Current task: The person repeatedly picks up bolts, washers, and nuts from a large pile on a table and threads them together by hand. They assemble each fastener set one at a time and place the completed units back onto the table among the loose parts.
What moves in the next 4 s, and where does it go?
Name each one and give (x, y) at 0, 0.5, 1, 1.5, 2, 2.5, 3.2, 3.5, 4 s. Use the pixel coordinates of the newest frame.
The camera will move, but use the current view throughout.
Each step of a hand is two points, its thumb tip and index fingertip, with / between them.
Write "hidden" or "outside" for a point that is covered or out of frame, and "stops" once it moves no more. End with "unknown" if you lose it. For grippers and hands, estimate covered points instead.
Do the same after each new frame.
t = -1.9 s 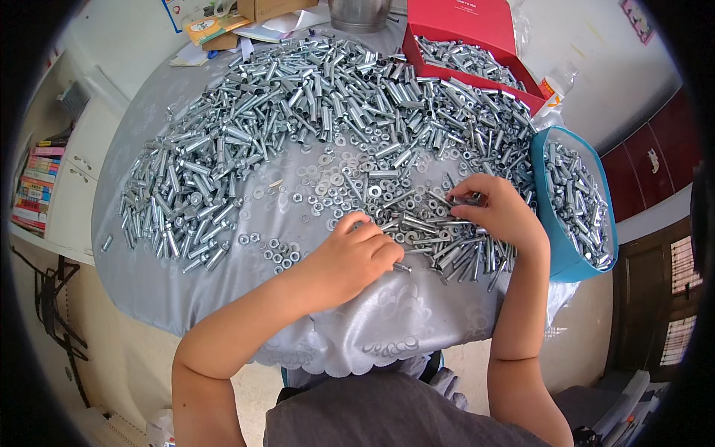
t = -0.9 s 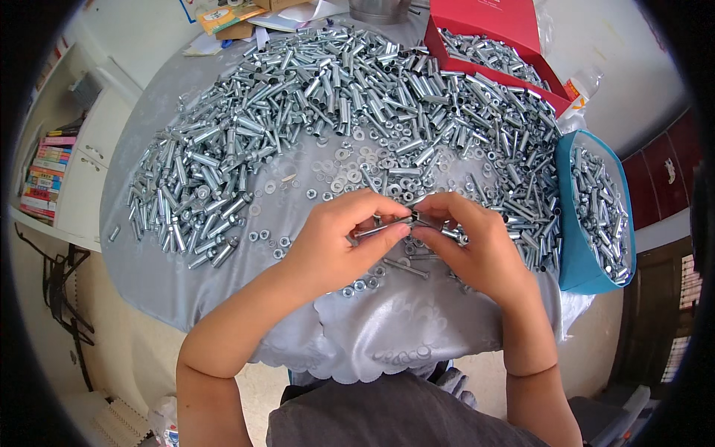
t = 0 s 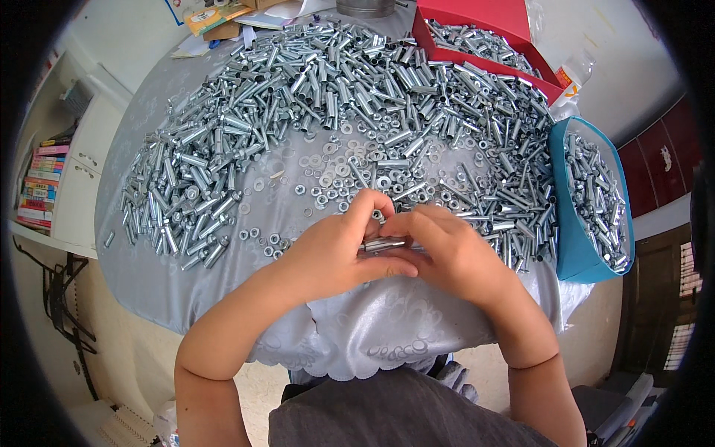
long steel bolt: (374, 246) (362, 229) (366, 219) (349, 203) stops
steel sleeve tube: (384, 242) (365, 227) (365, 219) (345, 203) stops
left hand: (402, 271)/(384, 219) (396, 232)/(383, 215) (396, 224)/(394, 219) (377, 202)/(374, 203) (372, 194)/(369, 195) (374, 198)/(371, 197) (374, 197)/(371, 196) (374, 197)/(372, 196) (377, 202)/(373, 201)
right hand: (399, 257)/(390, 228) (410, 236)/(396, 207) (415, 226)/(411, 213) (424, 216)/(424, 192) (429, 219)/(434, 201) (426, 224)/(429, 203) (437, 243)/(435, 220) (439, 249)/(435, 230) (430, 233)/(432, 224)

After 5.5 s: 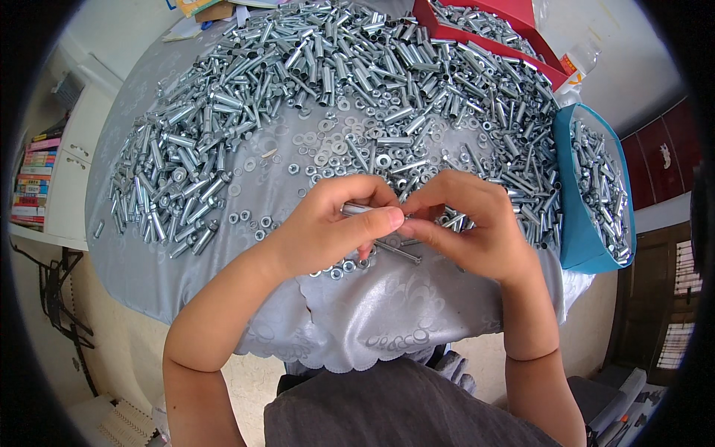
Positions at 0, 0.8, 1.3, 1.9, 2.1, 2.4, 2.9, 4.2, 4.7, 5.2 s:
long steel bolt: (366, 211) (374, 210) (342, 179) (345, 180) (347, 180) (348, 179) (348, 182) (362, 195) stops
steel sleeve tube: (359, 209) (364, 209) (335, 180) (339, 181) (341, 181) (342, 180) (343, 182) (357, 195) stops
small spring washer: hidden hidden hidden hidden hidden hidden (450, 154) (399, 199) (403, 205) hidden
left hand: (399, 218)/(397, 223) (409, 215)/(405, 219) (380, 173)/(377, 181) (379, 174)/(378, 180) (379, 174)/(379, 182) (382, 175)/(380, 179) (381, 178)/(380, 179) (396, 194)/(392, 197) (398, 205)/(396, 207) (393, 196)/(402, 204)
right hand: (410, 229)/(414, 211) (406, 227)/(411, 207) (420, 232)/(416, 217) (423, 226)/(415, 216) (432, 200)/(431, 189) (471, 157)/(468, 138) (464, 161)/(455, 147) (407, 214)/(409, 200) (411, 209)/(415, 193) (402, 212)/(405, 191)

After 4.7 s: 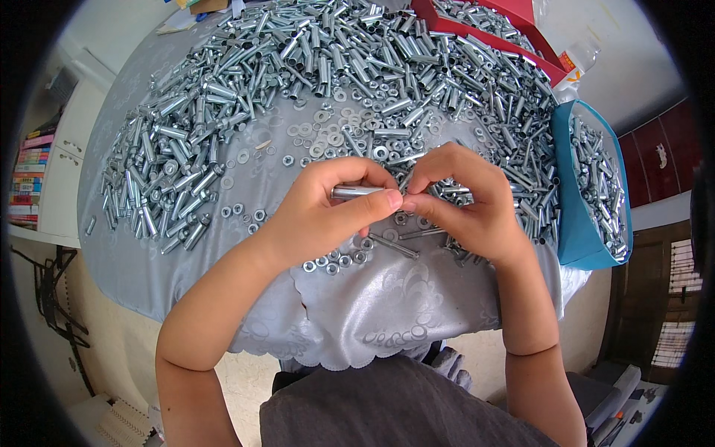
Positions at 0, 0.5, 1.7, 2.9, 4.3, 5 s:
steel sleeve tube: (356, 192) (354, 191) (348, 181) (348, 185) hidden (356, 192)
small spring washer: (403, 198) hidden hidden hidden hidden (382, 193)
left hand: (398, 197)/(395, 199) (393, 188)/(402, 197) (384, 183)/(390, 187) (386, 186)/(391, 193) (381, 175)/(388, 182) (367, 160)/(385, 186)
right hand: (411, 202)/(416, 185) (402, 205)/(406, 183) (418, 206)/(409, 183) (415, 214)/(403, 196) (407, 201)/(408, 174) (402, 202)/(404, 184)

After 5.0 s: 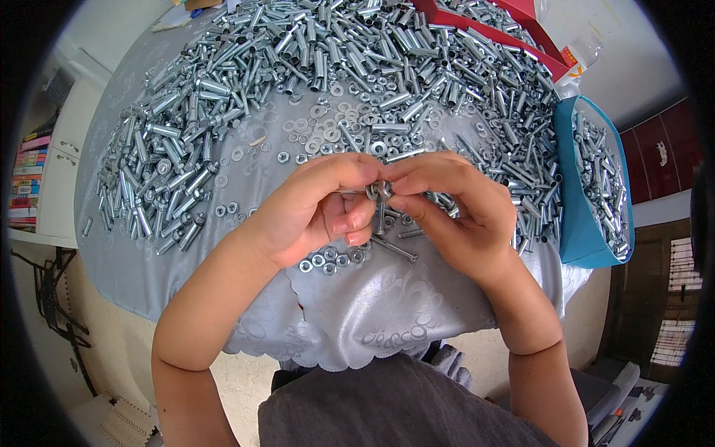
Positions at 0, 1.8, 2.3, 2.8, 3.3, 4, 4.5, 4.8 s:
long steel bolt: (355, 191) (362, 214) (361, 207) (361, 208) (358, 205) (363, 222) (361, 216) (366, 219)
steel sleeve tube: (351, 191) (353, 210) (350, 203) (352, 205) (349, 202) (349, 214) stops
flat steel washer: (373, 191) (390, 223) (387, 214) (387, 217) (384, 209) (388, 234) stops
small spring washer: (378, 191) hidden (391, 216) (390, 218) (389, 209) (390, 221) (391, 231) (396, 232)
steel hex nut: (384, 190) (398, 225) (394, 218) (393, 221) (394, 209) (395, 238) (395, 233) (400, 233)
left hand: (362, 157)/(380, 185) (384, 186)/(391, 177) (377, 182)/(382, 170) (376, 184)/(384, 175) (372, 183)/(380, 175) (388, 199)/(392, 182) (382, 189)/(389, 172) (386, 194)/(394, 174)
right hand: (399, 201)/(400, 182) (397, 218)/(389, 222) (386, 224)/(397, 217) (394, 227)/(393, 219) (384, 242)/(378, 217) (392, 223)/(382, 225) (388, 244)/(386, 232) (382, 254)/(386, 226)

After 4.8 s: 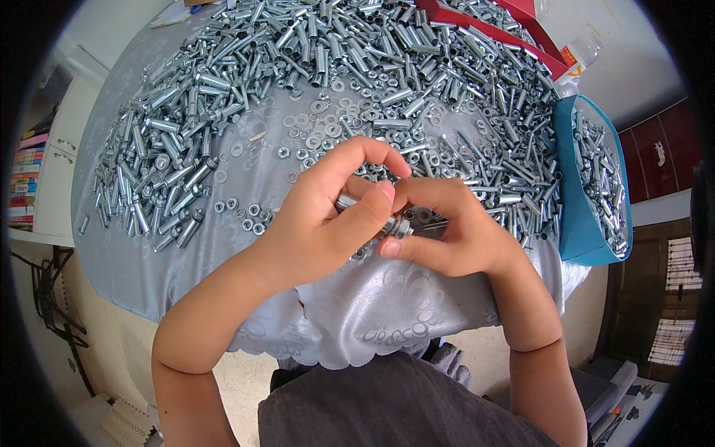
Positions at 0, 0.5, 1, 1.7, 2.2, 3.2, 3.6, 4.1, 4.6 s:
long steel bolt: (369, 215) (370, 219) (364, 200) (276, 91) hidden hidden hidden hidden hidden
steel sleeve tube: (356, 208) (357, 210) (355, 198) (276, 91) hidden hidden hidden hidden hidden
steel hex nut: (403, 228) (403, 235) (394, 205) hidden hidden hidden hidden hidden hidden
long steel bolt: (399, 247) (399, 247) (399, 247) (399, 247) (399, 247) (408, 230) (404, 204) (393, 168) (379, 161)
steel sleeve tube: hidden hidden hidden hidden hidden (510, 130) (509, 135) (421, 153) (414, 171)
left hand: (390, 189)/(397, 169) (392, 196)/(400, 180) (382, 178)/(384, 171) (264, 96)/(277, 94) (144, 76)/(147, 67) (390, 235)/(397, 224) (390, 208)/(397, 196) (382, 181)/(390, 158) (381, 167)/(382, 125)
right hand: (385, 249)/(389, 222) (401, 219)/(399, 225) (392, 220)/(399, 228) (466, 120)/(470, 163) (513, 107)/(523, 138) (524, 133)/(528, 117) (512, 139)/(508, 128) (437, 164)/(424, 144) (415, 183)/(404, 160)

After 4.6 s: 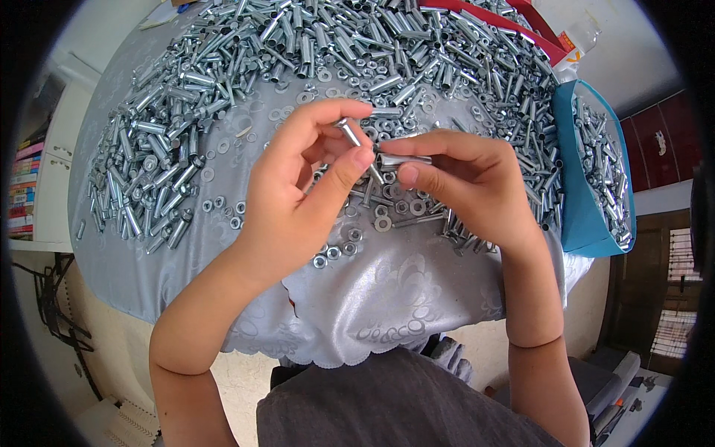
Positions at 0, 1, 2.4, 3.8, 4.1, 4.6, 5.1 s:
long steel bolt: (361, 151) (349, 143) (402, 164) (354, 146) (368, 151) (379, 171) (387, 182)
steel sleeve tube: (404, 161) (406, 163) (408, 163) (353, 147) (362, 153) (379, 171) (385, 182)
flat steel washer: (382, 223) (382, 223) (382, 223) (384, 224) (382, 222) (404, 171) (400, 182)
left hand: (366, 158)/(366, 113) (344, 134)/(345, 101) (374, 175)/(389, 147) (326, 138)/(336, 158) (347, 145)/(335, 184) (368, 162)/(347, 202) (382, 180)/(360, 206)
right hand: (405, 173)/(393, 150) (406, 178)/(397, 152) (405, 173)/(407, 134) (402, 230)/(387, 216) (399, 224)/(390, 213) (415, 178)/(417, 155) (404, 191)/(403, 169)

